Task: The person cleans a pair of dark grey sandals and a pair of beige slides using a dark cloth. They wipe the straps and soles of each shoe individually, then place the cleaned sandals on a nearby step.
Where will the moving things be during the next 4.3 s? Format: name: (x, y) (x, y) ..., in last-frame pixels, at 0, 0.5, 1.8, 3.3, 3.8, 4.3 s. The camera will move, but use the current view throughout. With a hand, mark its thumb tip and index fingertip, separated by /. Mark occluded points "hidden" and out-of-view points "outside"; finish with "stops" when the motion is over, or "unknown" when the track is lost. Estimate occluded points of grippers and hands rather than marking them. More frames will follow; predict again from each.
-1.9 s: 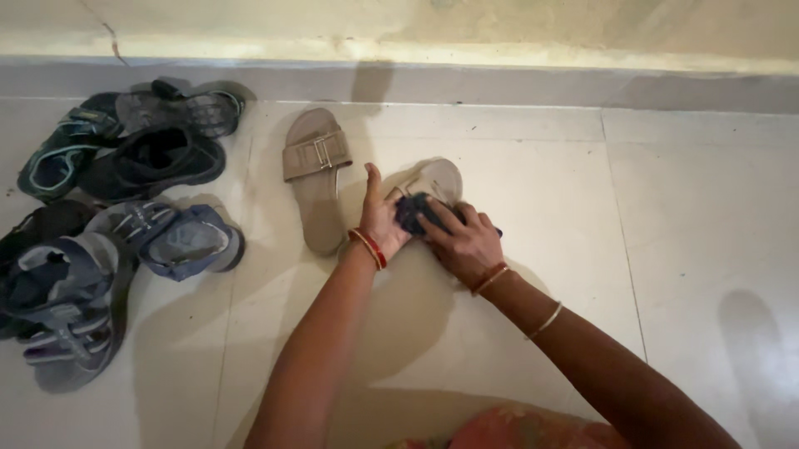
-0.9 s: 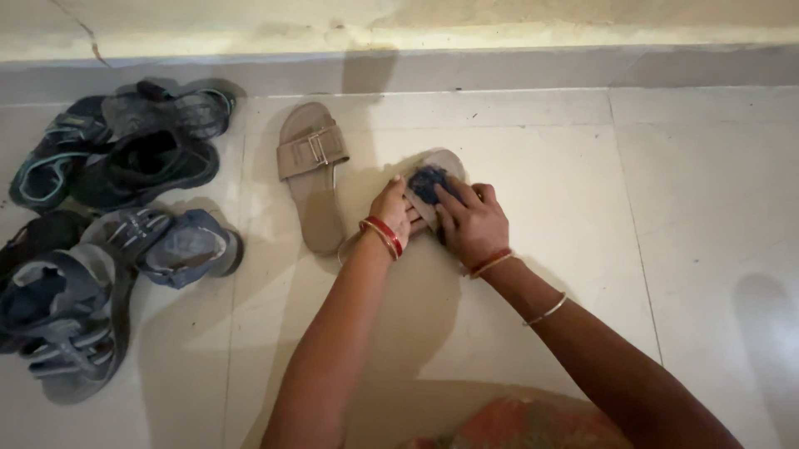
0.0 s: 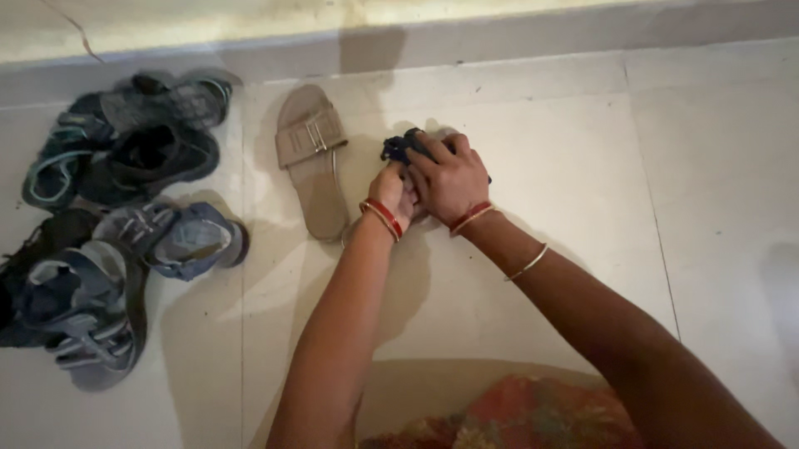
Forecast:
beige slide with small studs: (412, 197) (412, 187) (411, 181) (408, 170) stops
dark cloth: (409, 148) (455, 172) (440, 183) (447, 210) (436, 186) (449, 215)
left hand: (398, 161)/(414, 163) (400, 155)/(418, 158) (423, 156)/(418, 146) (412, 137)/(398, 121) stops
right hand: (415, 174)/(409, 154) (472, 169)/(473, 162) (444, 192)/(443, 172) (453, 194)/(452, 188) (441, 164)/(438, 157) (451, 191)/(451, 185)

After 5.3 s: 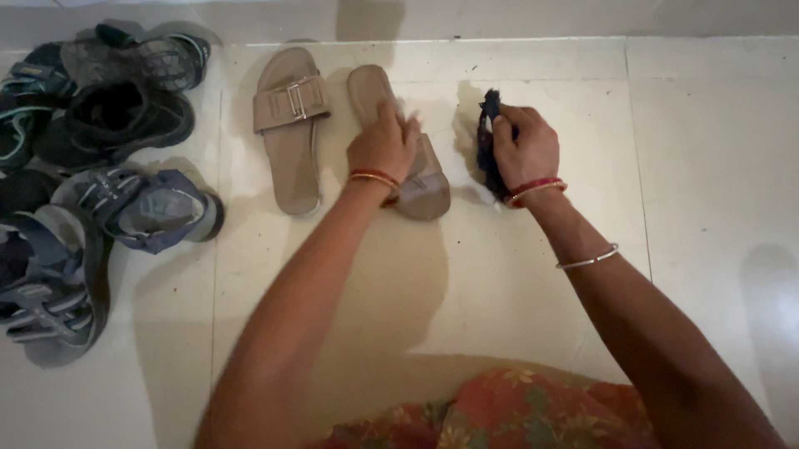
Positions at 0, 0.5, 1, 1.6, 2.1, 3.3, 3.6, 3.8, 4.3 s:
beige slide with small studs: (399, 143) (408, 143) (391, 165) (394, 160) (399, 164) (402, 161) (407, 151) (407, 142) (411, 144)
dark cloth: (491, 147) (483, 124) (492, 144) (475, 155) (472, 134) (479, 133) (530, 141) (554, 133) (554, 118)
left hand: (417, 121)/(397, 119) (412, 117)/(398, 127) (415, 142)/(404, 148) (413, 139)/(403, 141) (413, 144)/(407, 143) (414, 141)/(405, 139) (406, 124)/(406, 126) (397, 120)/(398, 117) (366, 106)/(367, 107)
right hand: (498, 121)/(498, 113) (473, 162)/(474, 135) (505, 120)/(505, 108) (454, 191)/(449, 164) (457, 151)/(442, 131) (485, 157)/(483, 131) (538, 95)/(530, 104) (585, 90)/(570, 92) (627, 86)/(596, 90)

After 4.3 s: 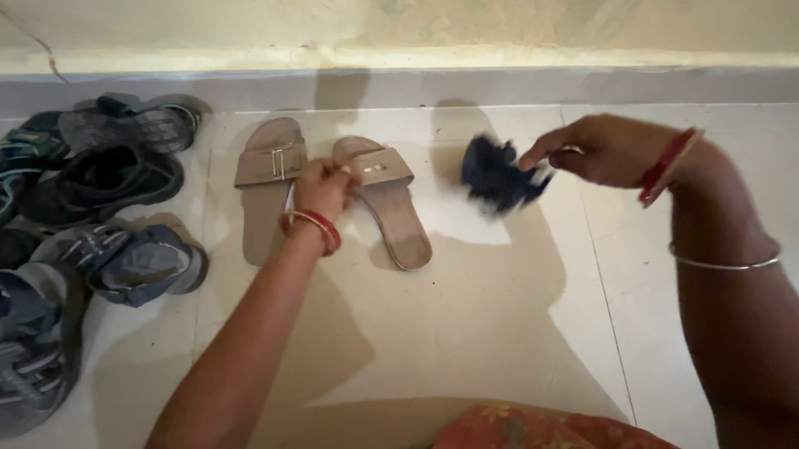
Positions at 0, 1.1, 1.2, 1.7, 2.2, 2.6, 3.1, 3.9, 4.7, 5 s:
beige slide with small studs: (387, 200) (389, 202) (387, 201) (389, 201) (387, 199) (383, 197) (386, 205) (385, 202) (399, 204) (363, 222)
dark cloth: (502, 175) (429, 211) (432, 212) (428, 221) (423, 227) (430, 205) (431, 238) (426, 232) (464, 227) (485, 226)
left hand: (347, 168)/(348, 170) (385, 175)/(366, 176) (383, 177)/(369, 181) (388, 182)/(351, 155) (389, 177)/(351, 163) (392, 166)/(349, 156) (392, 164)/(385, 160) (393, 164)/(385, 165) (377, 216)/(361, 171) (357, 205)/(382, 185)
right hand: (553, 150)/(532, 153) (377, 232)/(365, 204) (375, 234)/(370, 214) (385, 250)/(367, 222) (389, 249)/(375, 219) (382, 228)/(373, 209) (408, 269)/(388, 241) (396, 269)/(382, 239) (470, 229)/(455, 207) (501, 195)/(482, 182)

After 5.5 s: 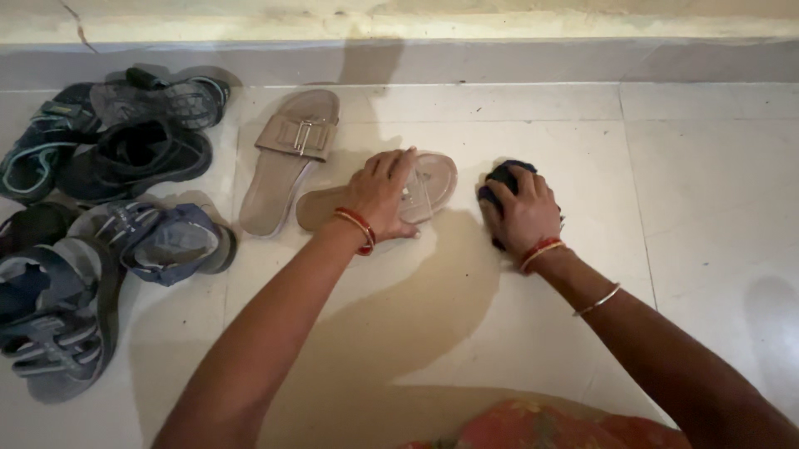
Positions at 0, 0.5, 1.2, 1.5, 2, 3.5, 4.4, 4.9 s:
beige slide with small studs: (381, 197) (379, 198) (405, 211) (417, 232) (426, 224) (436, 218) (378, 206) (368, 205)
dark cloth: (507, 191) (443, 177) (502, 189) (511, 196) (494, 199) (431, 150) (515, 214) (454, 199)
left hand: (415, 239)/(413, 150) (418, 237)/(405, 157) (442, 216)/(393, 157) (411, 233)/(418, 175) (416, 192)/(405, 169) (413, 211)/(409, 165) (400, 186)/(413, 175) (423, 212)/(388, 168)
right hand: (483, 202)/(490, 182) (433, 179)/(422, 161) (504, 146)/(502, 136) (514, 148)/(507, 144) (506, 153)/(493, 145) (416, 187)/(404, 151) (511, 181)/(505, 188) (456, 232)/(450, 212)

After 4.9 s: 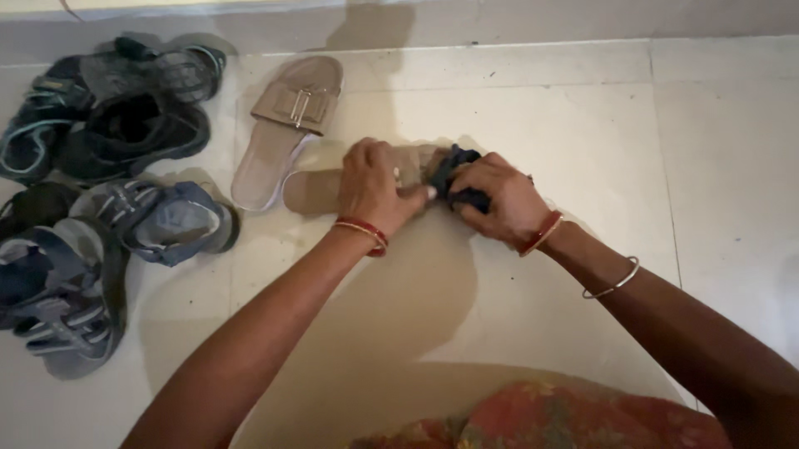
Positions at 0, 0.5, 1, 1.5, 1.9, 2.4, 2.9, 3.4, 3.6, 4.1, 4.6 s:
beige slide with small studs: (372, 185) (372, 190) (377, 191) (378, 187) (378, 188) (382, 191) (382, 195) (379, 193) (378, 194) (529, 95) (523, 97)
dark cloth: (462, 177) (459, 179) (473, 187) (478, 177) (461, 182) (485, 176) (481, 172) (475, 177) (488, 164) (577, 74) (369, 110)
left hand: (430, 192)/(392, 145) (391, 172)/(367, 153) (392, 168)/(380, 154) (381, 172)/(373, 156) (384, 167)/(380, 153) (389, 172)/(383, 160) (392, 177)/(384, 159) (391, 172)/(381, 157) (390, 167)/(379, 153) (513, 89)/(501, 82) (297, 113)/(268, 79)
right hand: (465, 212)/(458, 192) (463, 217)/(462, 203) (442, 236)/(434, 207) (484, 217)/(483, 197) (468, 221)/(451, 185) (455, 219)/(434, 171) (480, 181)/(481, 143) (451, 210)/(455, 164) (490, 172)/(498, 144) (588, 47)/(582, 15) (360, 103)/(374, 81)

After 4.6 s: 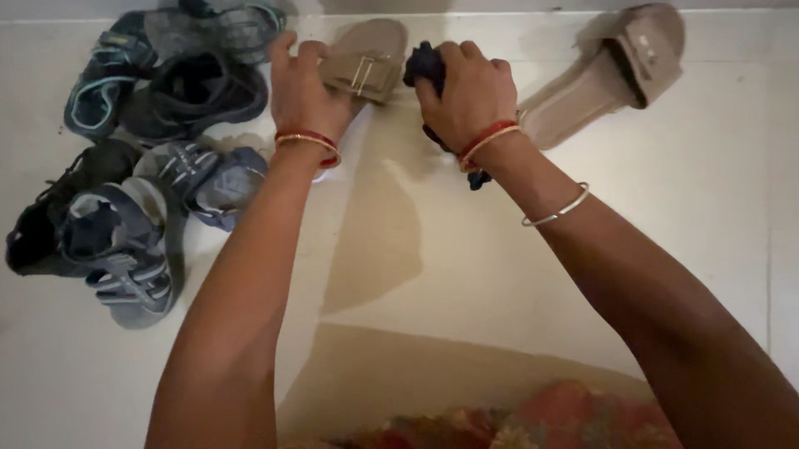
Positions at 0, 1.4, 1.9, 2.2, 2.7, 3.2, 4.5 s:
beige slide with large buckle: (346, 94) (381, 118) (407, 146) (413, 147) (413, 148) (415, 152) (407, 147)
dark cloth: (432, 90) (460, 105) (467, 118) (477, 113) (423, 106) (428, 111) (437, 114)
left hand: (353, 90)/(327, 51) (386, 122)/(349, 63) (394, 147)/(365, 124) (401, 161)/(380, 120) (399, 145)/(386, 108) (404, 148)/(387, 101) (408, 146)/(377, 106)
right hand: (423, 81)/(440, 58) (424, 107)/(427, 76) (461, 62)/(468, 52) (486, 26)/(478, 54) (366, 102)/(364, 82) (387, 92)/(392, 79) (414, 119)/(410, 99)

